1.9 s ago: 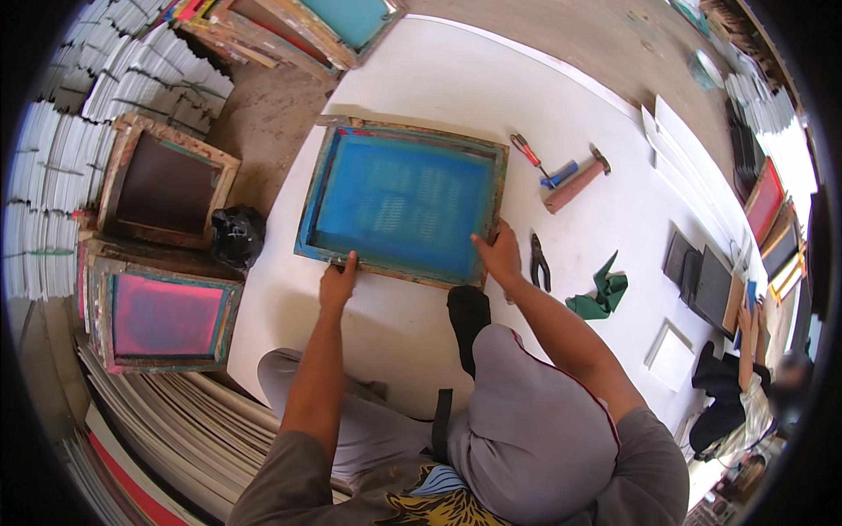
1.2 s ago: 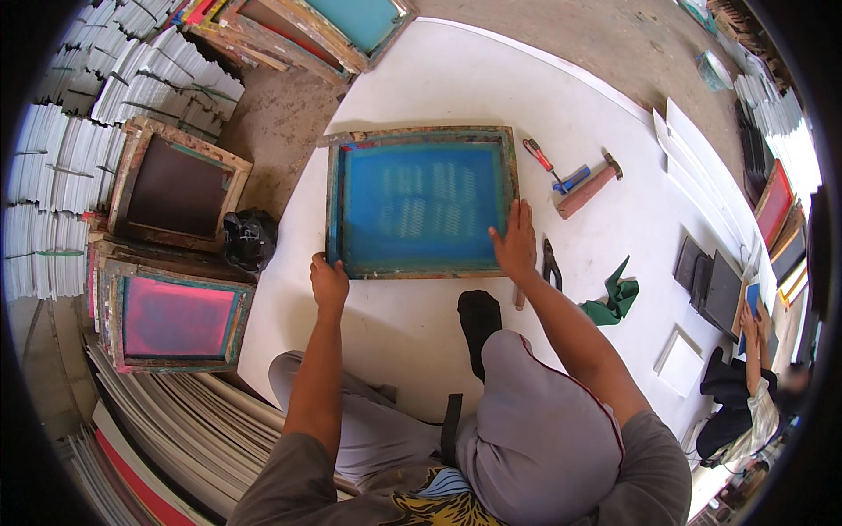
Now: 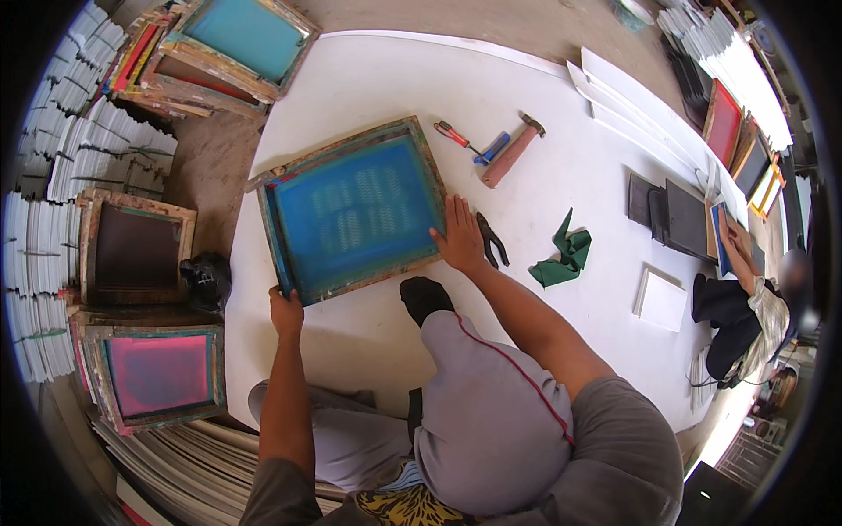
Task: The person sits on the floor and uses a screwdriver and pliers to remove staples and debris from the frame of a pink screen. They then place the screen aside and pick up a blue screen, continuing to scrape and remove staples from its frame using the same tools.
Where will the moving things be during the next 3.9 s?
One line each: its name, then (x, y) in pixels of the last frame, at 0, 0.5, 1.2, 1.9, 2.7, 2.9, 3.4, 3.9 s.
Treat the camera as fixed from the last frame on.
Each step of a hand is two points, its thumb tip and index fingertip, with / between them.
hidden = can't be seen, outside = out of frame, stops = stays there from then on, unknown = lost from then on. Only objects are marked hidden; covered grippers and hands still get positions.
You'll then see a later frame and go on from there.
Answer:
red-handled screwdriver: (459, 138) (459, 138) (459, 138) (446, 149) (503, 224) (499, 231) (493, 219) (481, 222)
black pliers: (491, 239) (491, 239) (491, 239) (491, 239) (491, 239) (491, 239) (482, 238) (468, 238)
left hand: (293, 291)/(279, 287) (299, 283)/(278, 281) (321, 305)/(296, 301) (344, 290)/(305, 292) (475, 264)/(460, 246) (465, 258)/(456, 250) (464, 242)/(461, 245) (469, 237)/(469, 241)
right hand: (434, 224)/(453, 192) (426, 217)/(439, 183) (433, 189)/(439, 165) (463, 167)/(467, 164) (484, 227)/(489, 226) (486, 250)/(500, 240) (483, 240)/(493, 228) (465, 236)/(471, 234)

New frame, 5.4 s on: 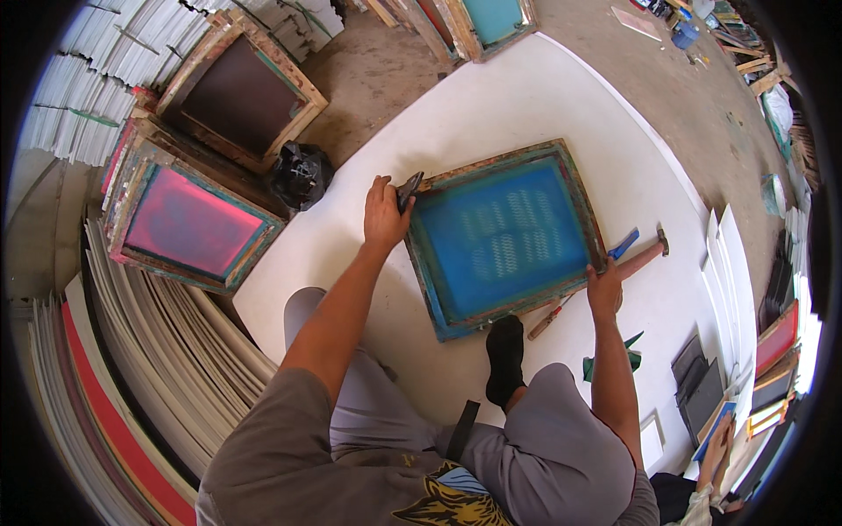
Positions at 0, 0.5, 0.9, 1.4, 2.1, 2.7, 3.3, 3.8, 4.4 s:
blue mesh screen with wooden frame: (505, 238) (504, 253) stops
red-handled screwdriver: (599, 270) (601, 271) (583, 237) (493, 235) (461, 243) (466, 271) (449, 263) (440, 265) (441, 263)
black pliers: (407, 191) (399, 225) (391, 217) (400, 221) (395, 218) (404, 213) (415, 217) stops
left hand: (410, 198)/(394, 192) (403, 232)/(387, 228) (410, 222)/(387, 228) (420, 231)/(401, 229) (423, 221)/(405, 221) (418, 219)/(411, 218) (412, 221)/(405, 224) (402, 219)/(398, 227) (405, 217)/(401, 227)
right hand: (592, 268)/(610, 258) (590, 274)/(610, 256) (592, 252)/(590, 237) (505, 244)/(503, 234) (454, 251)/(463, 241) (456, 284)/(467, 274) (446, 275)/(455, 260) (439, 279)/(444, 259) (440, 274)/(443, 258)

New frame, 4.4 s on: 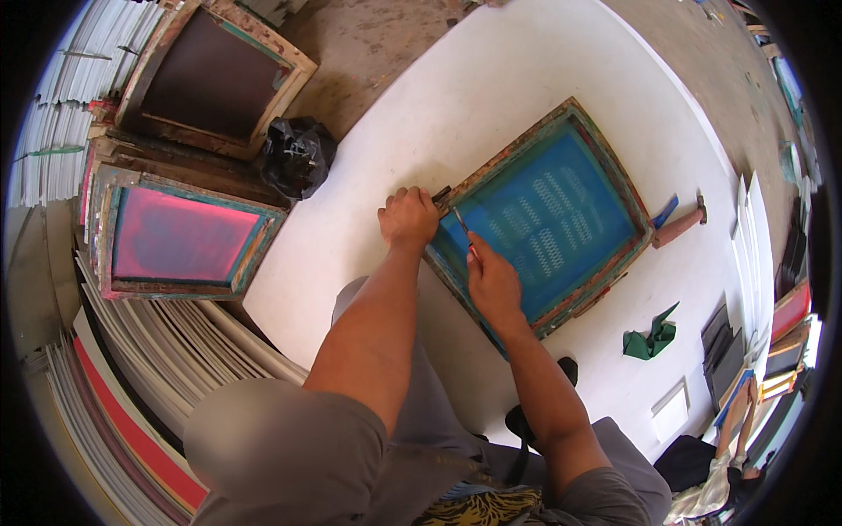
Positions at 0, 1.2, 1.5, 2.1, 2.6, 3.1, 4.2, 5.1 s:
right hand: (472, 256)/(473, 235) (473, 256)/(475, 237) (474, 255)/(476, 237) (473, 256)/(475, 235) (472, 257)/(472, 238) (476, 252)/(472, 238) (486, 253)/(490, 233) (482, 250)/(485, 230)

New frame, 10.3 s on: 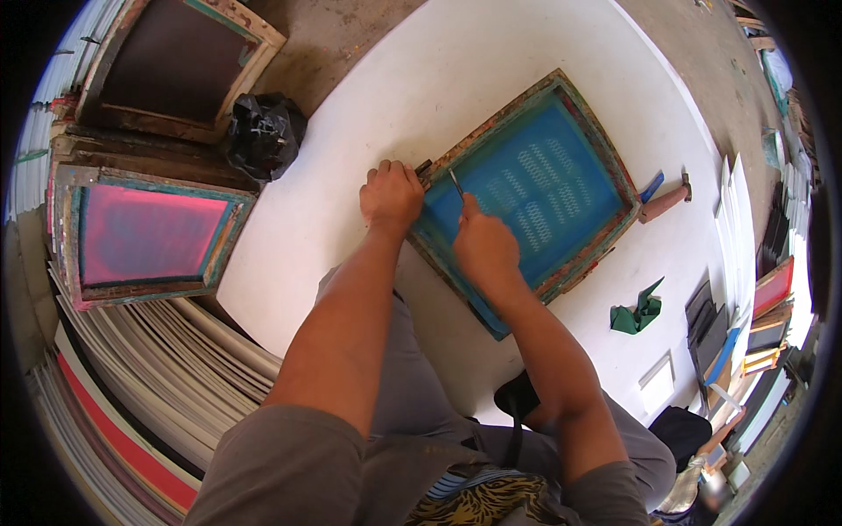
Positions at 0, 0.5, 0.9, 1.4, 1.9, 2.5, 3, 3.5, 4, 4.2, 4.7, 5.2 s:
red-handled screwdriver: (464, 200) (475, 207) (476, 219) (482, 204) (473, 195) (482, 202) (483, 211) (486, 201) (475, 193) (477, 196) (486, 198) (479, 191)
right hand: (467, 222)/(471, 201) (473, 218)/(473, 196) (473, 212)/(466, 204) (483, 214)/(483, 193) (479, 217)/(482, 197) (477, 214)/(476, 194) (485, 203)/(476, 194) (486, 209)/(486, 190) (478, 212)/(482, 192) (477, 209)/(482, 191) (486, 208)/(486, 187) (485, 214)/(488, 192)

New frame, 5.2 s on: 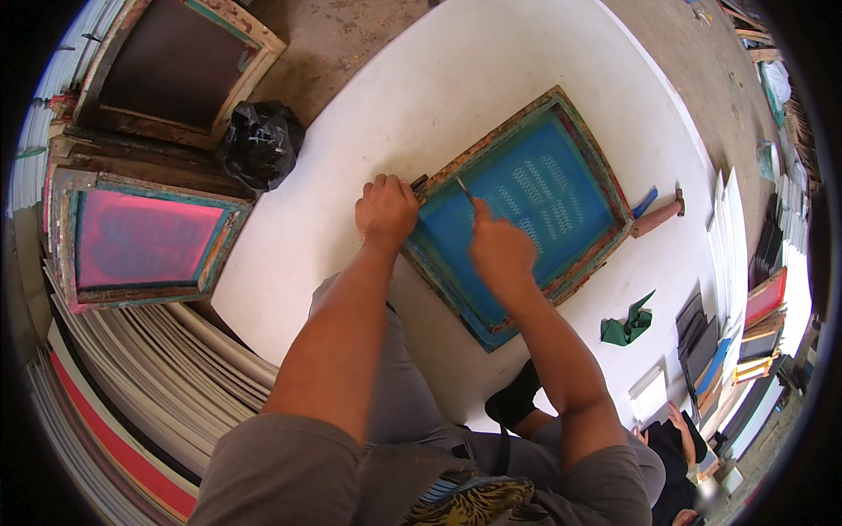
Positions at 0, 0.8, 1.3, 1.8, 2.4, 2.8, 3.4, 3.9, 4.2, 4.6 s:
red-handled screwdriver: (474, 205) (478, 210) (484, 215) (485, 211) (477, 208) (477, 212) (482, 219) (491, 208) (481, 202) (486, 203)
right hand: (479, 229)/(483, 207) (476, 223)/(478, 199) (484, 213)/(479, 202) (485, 220)/(485, 201) (477, 218)/(480, 194) (473, 219)/(477, 200) (482, 220)/(478, 206) (492, 214)/(491, 195) stops

